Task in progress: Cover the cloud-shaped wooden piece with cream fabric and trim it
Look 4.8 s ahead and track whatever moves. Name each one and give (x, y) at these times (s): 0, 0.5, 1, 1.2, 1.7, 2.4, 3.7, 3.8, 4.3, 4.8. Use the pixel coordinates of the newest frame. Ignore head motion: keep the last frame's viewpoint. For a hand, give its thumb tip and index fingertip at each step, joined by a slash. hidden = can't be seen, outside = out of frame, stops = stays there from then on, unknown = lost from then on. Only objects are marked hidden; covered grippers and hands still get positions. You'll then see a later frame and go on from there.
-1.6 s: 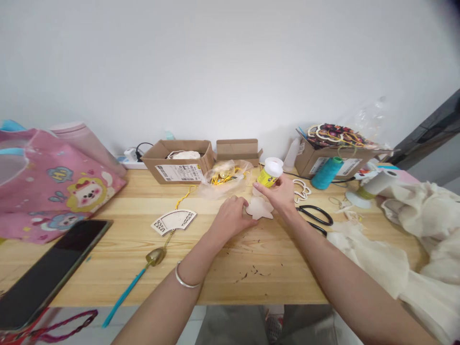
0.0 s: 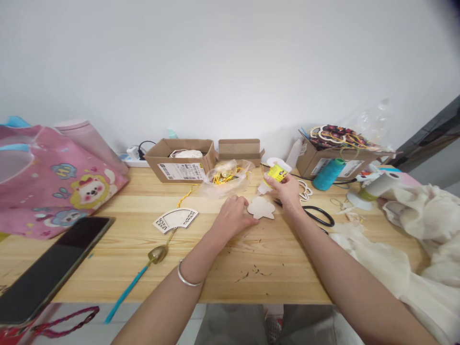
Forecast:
glue bottle with yellow label: (277, 174) (288, 168) (280, 171) (280, 172) (280, 172) (284, 170) (278, 173) stops
right hand: (264, 176)/(269, 174) (274, 169)/(278, 167) (268, 176)/(274, 171) (268, 176)/(274, 170) (268, 177)/(274, 171) (269, 175)/(276, 169) (267, 177)/(275, 173) stops

